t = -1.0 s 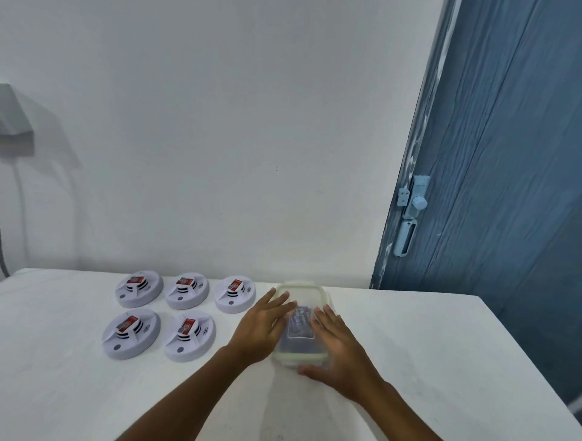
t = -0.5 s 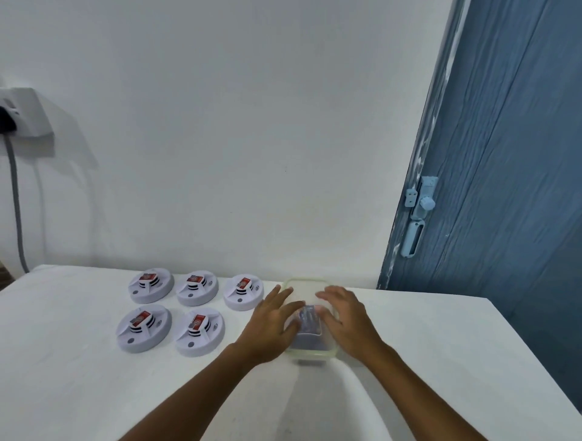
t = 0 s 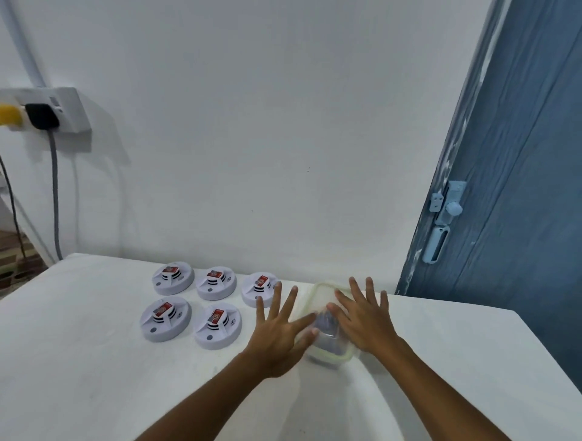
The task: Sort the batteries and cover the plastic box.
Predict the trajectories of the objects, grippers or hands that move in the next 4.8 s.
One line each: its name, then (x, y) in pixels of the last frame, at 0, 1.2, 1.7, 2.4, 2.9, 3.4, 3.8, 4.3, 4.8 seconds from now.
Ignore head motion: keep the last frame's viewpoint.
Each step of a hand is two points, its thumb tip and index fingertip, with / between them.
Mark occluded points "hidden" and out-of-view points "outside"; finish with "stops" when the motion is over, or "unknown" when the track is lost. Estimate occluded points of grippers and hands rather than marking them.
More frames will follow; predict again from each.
clear plastic box with green-rimmed lid: (328, 324) (340, 325) (339, 326) (322, 321) (321, 321) (322, 320) (326, 313) stops
left hand: (313, 328)/(319, 308) (336, 352)/(336, 299) (330, 344)/(333, 318) (322, 365)/(319, 307) (318, 362)/(318, 308) (325, 352)/(328, 322) (304, 320)/(307, 295) (316, 338)/(308, 298) (315, 336)/(307, 302)
right hand: (337, 305)/(336, 285) (342, 348)/(343, 301) (351, 327)/(346, 308) (325, 362)/(334, 299) (326, 357)/(331, 321) (325, 294)/(321, 284) (353, 307)/(353, 316) (333, 338)/(352, 293) (337, 317)/(346, 300)

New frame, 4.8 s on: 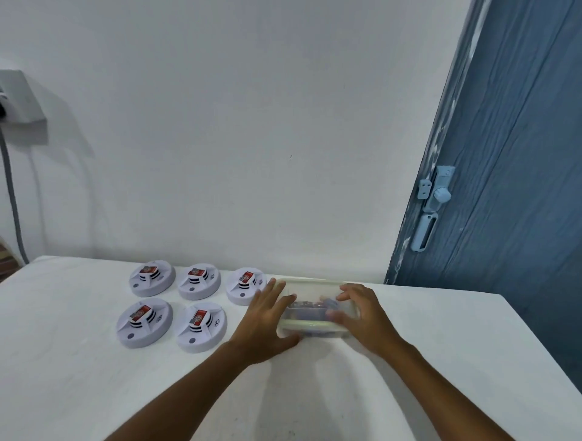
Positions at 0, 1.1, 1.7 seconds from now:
clear plastic box with green-rimmed lid: (314, 307) (299, 317) (301, 308)
left hand: (303, 333)/(294, 298) (281, 315)/(274, 294) (286, 306)/(276, 289)
right hand: (324, 312)/(334, 294) (313, 327)/(326, 322) (316, 317)/(328, 315)

